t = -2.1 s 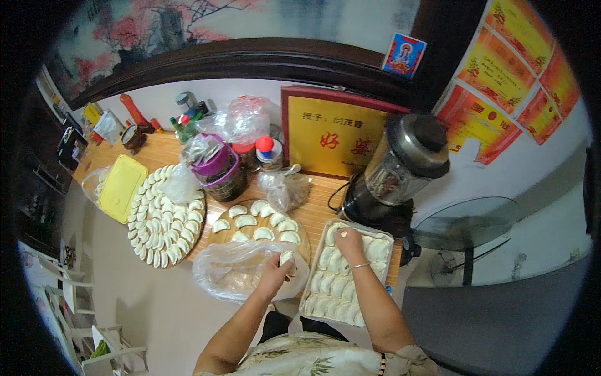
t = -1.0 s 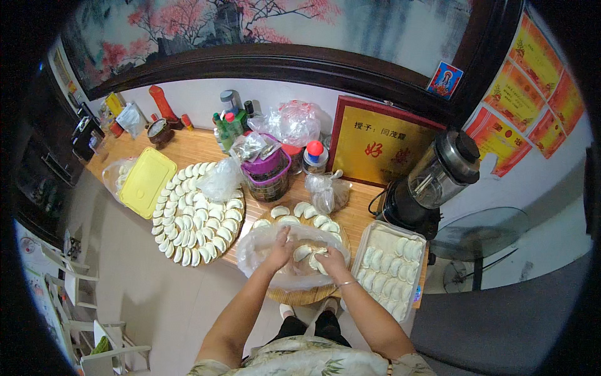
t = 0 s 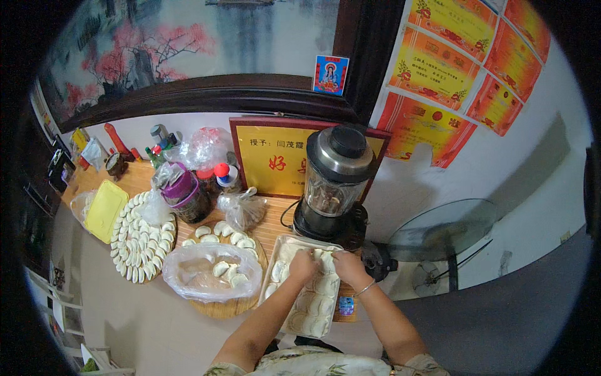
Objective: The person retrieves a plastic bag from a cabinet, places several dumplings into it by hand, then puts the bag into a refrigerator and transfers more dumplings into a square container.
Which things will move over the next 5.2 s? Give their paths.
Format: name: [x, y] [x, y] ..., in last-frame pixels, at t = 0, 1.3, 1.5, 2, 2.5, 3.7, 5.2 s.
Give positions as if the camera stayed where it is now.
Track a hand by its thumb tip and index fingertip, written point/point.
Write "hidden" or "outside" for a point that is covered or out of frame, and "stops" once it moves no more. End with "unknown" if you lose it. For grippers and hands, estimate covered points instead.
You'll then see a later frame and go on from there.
clump of white dumplings: [328, 258] [278, 256] [252, 269] [234, 277] [227, 281] [239, 272] hidden
left hand: [319, 262]/[312, 252] [211, 278]/[196, 271] [231, 282]/[223, 272] [232, 283]/[231, 278] [222, 281]/[223, 272] [205, 271]/[206, 268] [293, 271]/[294, 265]
right hand: [337, 260]/[334, 256] [281, 254]/[278, 252] [257, 268]/[254, 266] [237, 279]/[236, 276] [227, 271]/[227, 275] [238, 271]/[240, 270] [304, 277]/[306, 266]

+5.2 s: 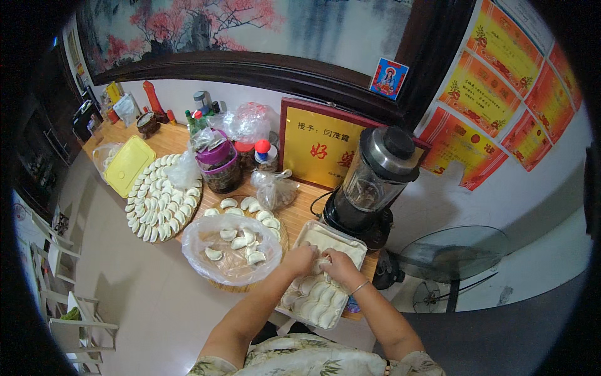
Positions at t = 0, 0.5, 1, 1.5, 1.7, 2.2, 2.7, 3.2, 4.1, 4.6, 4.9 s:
handful of white dumplings: [325, 262] [345, 261] [326, 272] [330, 272] [332, 276] [323, 261] [251, 258] hidden hidden hidden hidden
handful of white dumplings: hidden hidden hidden hidden hidden hidden hidden hidden [341, 281] [321, 263] [305, 254]
left hand: [313, 259]/[314, 254] [315, 257]/[315, 249] [298, 267]/[296, 260] [308, 257]/[309, 250] [308, 262]/[313, 255] [268, 250]/[265, 244] [230, 256]/[229, 253] [288, 270]/[291, 260] [333, 284]/[327, 276] [315, 269]/[313, 259] [275, 255]/[272, 248]
right hand: [322, 267]/[326, 257] [344, 251]/[340, 255] [329, 272]/[329, 262] [328, 277]/[330, 267] [330, 280]/[332, 271] [325, 257]/[322, 254] [250, 249]/[252, 246] [345, 251]/[345, 251] [348, 276]/[345, 273] [321, 270]/[323, 264] [300, 264]/[303, 262]

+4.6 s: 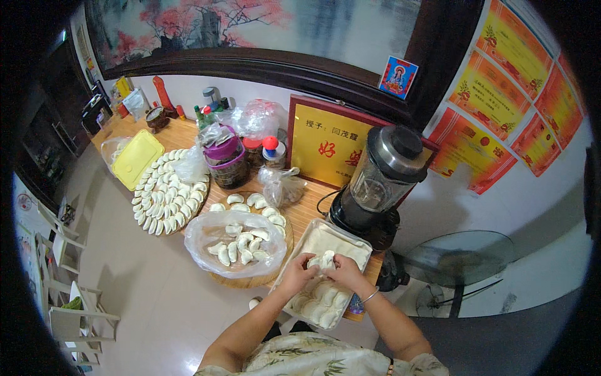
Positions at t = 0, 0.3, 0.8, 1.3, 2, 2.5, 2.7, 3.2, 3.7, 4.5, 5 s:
handful of white dumplings: [325, 261] [309, 252] [262, 244] hidden hidden hidden hidden hidden hidden hidden hidden
pair of white dumplings: hidden hidden hidden hidden [311, 285] [313, 267] [294, 254] [227, 242] hidden hidden hidden
pair of white dumplings: hidden hidden hidden hidden [325, 292] [351, 274] [348, 270] [313, 264] [281, 269] [254, 257] [245, 238]
left hand: [318, 267]/[317, 258] [279, 252]/[276, 245] [236, 251]/[238, 241] [303, 277]/[308, 268] [312, 289]/[316, 277] [314, 271]/[318, 261] [295, 247]/[305, 247] [221, 237]/[226, 236] [259, 252]/[261, 244] [242, 247]/[244, 244] [217, 241]/[217, 233]
right hand: [325, 269]/[327, 263] [303, 262]/[307, 260] [269, 247]/[272, 246] [340, 280]/[341, 278] [324, 291]/[327, 286] [355, 264]/[348, 262] [356, 262]/[347, 259] [320, 259]/[314, 252] [282, 268]/[284, 255] [256, 256]/[258, 258] [248, 236]/[249, 235]

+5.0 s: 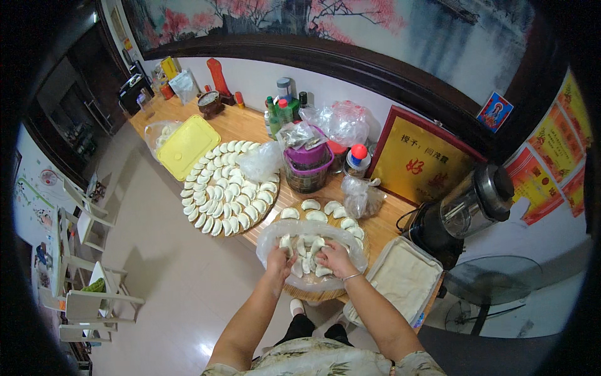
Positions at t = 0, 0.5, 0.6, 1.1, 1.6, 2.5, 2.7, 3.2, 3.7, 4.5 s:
left hand: [286, 248]/[285, 239] [345, 272]/[345, 264] [375, 293]/[374, 286] [370, 289]/[370, 286] [368, 295]/[368, 288] [354, 278]/[360, 269] [393, 314]/[401, 307] [376, 296]/[377, 287] [311, 254]/[310, 252] [355, 306]/[355, 300]
right hand: [322, 246]/[321, 245] [428, 267]/[424, 269] [418, 292]/[415, 291] [404, 312]/[403, 311] [409, 317]/[407, 311] [407, 315]/[406, 313] [408, 317]/[406, 316] [414, 309]/[415, 302] [381, 285]/[380, 279] [392, 324]/[393, 323]

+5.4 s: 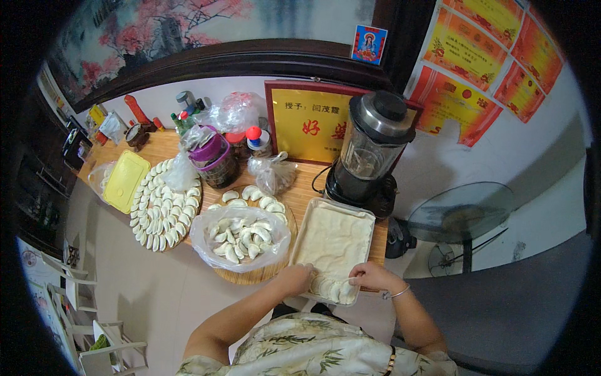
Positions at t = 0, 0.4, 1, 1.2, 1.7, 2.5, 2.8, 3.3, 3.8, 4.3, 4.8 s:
handful of white dumplings: [314, 282] [314, 283] [284, 258] [291, 264] [222, 230] hidden hidden hidden hidden hidden hidden
row of white dumplings: [337, 290] [337, 290] [330, 291] [331, 289] [335, 263] [352, 255] [350, 255] [337, 263] [334, 266] [332, 268] [339, 264]
left hand: [308, 279]/[307, 272] [308, 278]/[307, 271] [284, 253]/[284, 249] [290, 261]/[291, 256] [229, 232]/[229, 231] [329, 252]/[322, 244] [334, 257]/[327, 245] [330, 252]/[331, 247] [326, 255]/[328, 251] [323, 254]/[324, 253] [312, 244]/[315, 245]
right hand: [350, 282]/[352, 280] [359, 266]/[354, 270] [340, 293]/[339, 282] [337, 294]/[337, 283] [341, 263]/[337, 263] [362, 245]/[357, 245] [359, 247]/[355, 246] [338, 257]/[333, 255] [333, 258]/[328, 259] [330, 259]/[326, 263] [337, 253]/[336, 253]

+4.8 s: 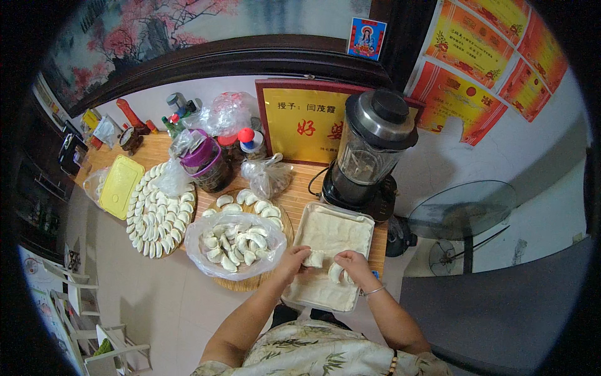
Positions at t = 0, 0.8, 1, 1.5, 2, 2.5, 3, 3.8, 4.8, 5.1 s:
row of white dumplings: [336, 271] [326, 259] [326, 265] [334, 265] [334, 266] [332, 267] [284, 251] hidden hidden hidden
left hand: [308, 250]/[312, 250] [324, 263]/[321, 252] [326, 262]/[326, 253] [316, 253]/[321, 250] [328, 269]/[321, 262] [329, 270]/[322, 261] [279, 255]/[273, 245] [264, 260]/[263, 251] [284, 266]/[285, 262] [285, 257]/[286, 252]
right hand: [335, 258]/[334, 258] [331, 260]/[328, 262] [329, 262]/[328, 265] [337, 260]/[334, 263] [342, 266]/[348, 256] [336, 268]/[342, 255] [293, 244]/[287, 240] [360, 235]/[360, 233] [365, 249]/[374, 258] [369, 246]/[371, 255]

